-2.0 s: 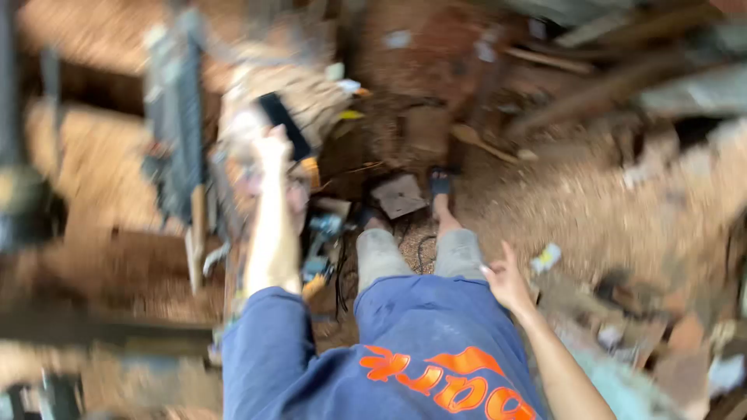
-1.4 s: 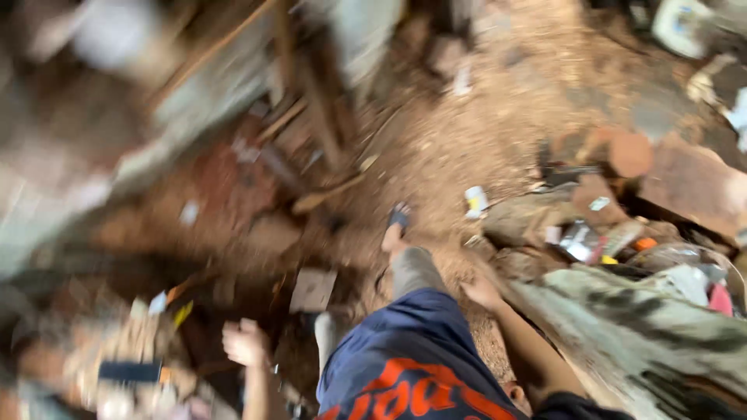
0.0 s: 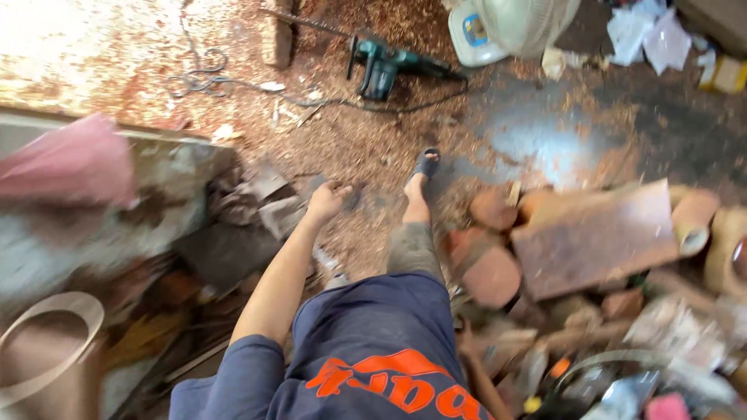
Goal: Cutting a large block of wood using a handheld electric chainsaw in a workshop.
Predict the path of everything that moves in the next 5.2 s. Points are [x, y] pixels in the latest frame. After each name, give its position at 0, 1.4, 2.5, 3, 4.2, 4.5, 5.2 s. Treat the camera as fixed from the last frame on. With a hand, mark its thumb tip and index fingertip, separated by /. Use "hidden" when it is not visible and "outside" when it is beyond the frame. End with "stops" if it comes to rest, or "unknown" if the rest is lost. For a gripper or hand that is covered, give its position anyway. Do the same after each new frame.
teal electric chainsaw: [383, 64] [262, 81] [290, 83] [270, 48] outside outside outside
white electric fan: [514, 23] [514, 23] [514, 23] [552, 43] outside outside outside
short brown wooden beam: [277, 31] [277, 31] outside outside stops
left hand: [349, 188]/[338, 183] [296, 134]/[293, 139] [324, 156]/[317, 163] [300, 146]/[292, 153] [128, 90]/[124, 100] [77, 61]/[70, 72] [39, 28]/[36, 39]
right hand: [458, 323]/[468, 310] [327, 52]/[351, 50] outside outside outside outside outside

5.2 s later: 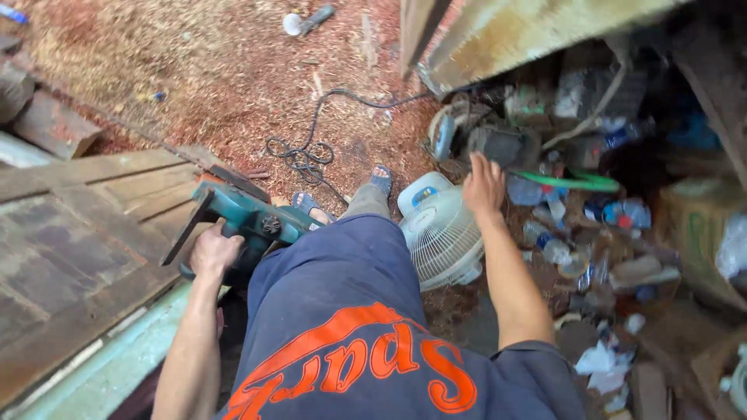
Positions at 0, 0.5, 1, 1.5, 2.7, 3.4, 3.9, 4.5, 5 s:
teal electric chainsaw: [243, 219] [255, 226] [253, 222] [260, 221] [259, 203] [258, 200] [258, 184] [308, 247] outside
black power plug: hidden hidden [463, 111] [491, 168] [688, 129] [654, 37] [657, 38] hidden hidden
left hand: [240, 237]/[229, 223] [260, 255]/[249, 248] [261, 253]/[256, 244] [260, 244]/[259, 234] [253, 224]/[245, 212] [253, 222]/[244, 210] [255, 204]/[247, 188] [302, 267]/[297, 252] outside
right hand: [473, 177]/[479, 156] [466, 139]/[464, 131] [466, 143]/[460, 134] [488, 215]/[477, 197] [679, 170]/[691, 137] [639, 66]/[662, 56] [654, 62]/[673, 51] [475, 267]/[483, 259] outside

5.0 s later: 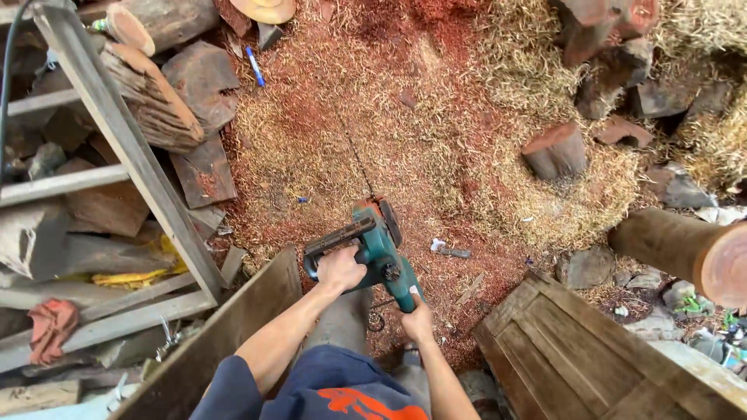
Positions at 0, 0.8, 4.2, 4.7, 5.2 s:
teal electric chainsaw: [378, 245] [446, 138] [459, 60] stops
left hand: [358, 266]/[357, 258] [439, 130]/[437, 124] outside outside outside
right hand: [391, 309]/[402, 301] [455, 203]/[480, 186] unknown

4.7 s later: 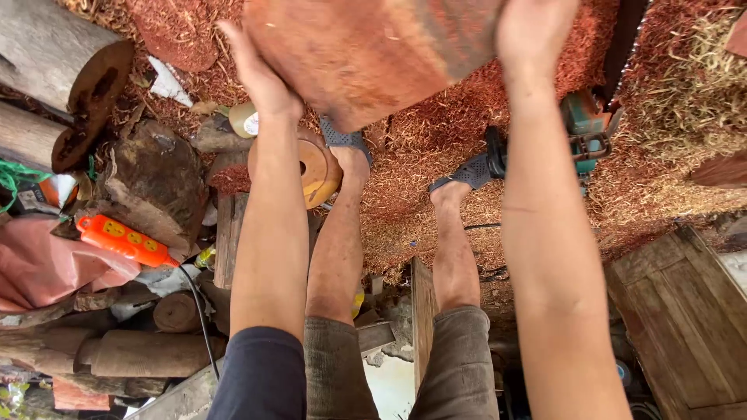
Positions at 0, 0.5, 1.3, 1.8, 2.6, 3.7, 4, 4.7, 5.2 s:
teal electric chainsaw: [584, 131] [584, 131] [584, 131] [584, 131] [584, 131] [584, 131] [584, 131] [582, 162] [539, 166]
large reddish wood block: [371, 52] [386, 60] outside outside [321, 5] outside [423, 17] stops
small flat red wood slab: [738, 35] hidden hidden hidden outside hidden hidden hidden hidden
left hand: [234, 31]/outside [231, 44]/[259, 20] outside outside [250, 39]/outside [351, 36]/outside [584, 210]/[563, 192] [583, 164]/[557, 185] [583, 194]/[505, 190]

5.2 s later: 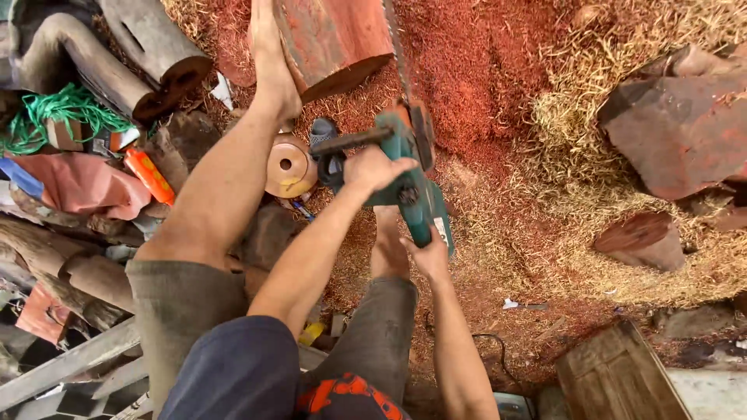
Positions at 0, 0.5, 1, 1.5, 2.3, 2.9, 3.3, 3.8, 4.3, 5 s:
teal electric chainsaw: [403, 157] [387, 134] [382, 129] [381, 127] [384, 126] [381, 124] [379, 122] [378, 121] [378, 125] [386, 133]
left hand: [413, 166]/[380, 168] [388, 129]/[363, 137] [379, 125]/[355, 134] [377, 117]/[354, 125] [378, 114]/[355, 121] [378, 113]/[357, 127] [377, 112]/[356, 123] [373, 109]/[355, 120] [370, 113]/[350, 120] [380, 124]/[361, 134]
right hand: [402, 242]/[427, 222] [399, 210]/[413, 201] [394, 205]/[405, 199] [392, 206]/[404, 200] [392, 206]/[401, 200] [391, 207]/[400, 202] [389, 208]/[398, 203] [386, 209]/[395, 203] [385, 209]/[398, 207] [394, 205]/[404, 201]

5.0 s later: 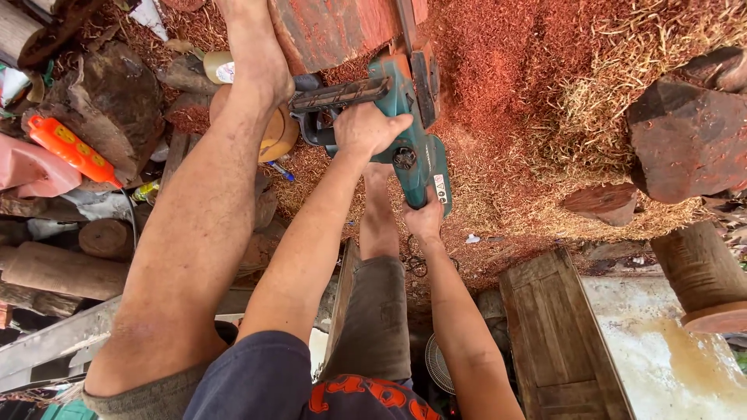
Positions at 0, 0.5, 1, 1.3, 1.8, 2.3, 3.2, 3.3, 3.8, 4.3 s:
teal electric chainsaw: [403, 117] [403, 116] [398, 114] [397, 112] [395, 110] [393, 114] [390, 127] [391, 125] [394, 120] [392, 117]
left hand: [407, 121]/[375, 121] [406, 122]/[377, 120] [404, 120]/[374, 120] [401, 117]/[371, 115] [402, 115]/[368, 109] [397, 115]/[365, 108] [395, 116]/[365, 115] [394, 117]/[365, 114] [399, 115]/[369, 112] [402, 111]/[377, 106]
right hand: [405, 199]/[415, 192] [404, 197]/[415, 192] [400, 203]/[411, 198] [399, 204]/[411, 199] [397, 210]/[409, 204] [389, 212]/[406, 208] [394, 214]/[408, 203] [395, 214]/[407, 200] [403, 202]/[411, 185] [404, 202]/[413, 189]

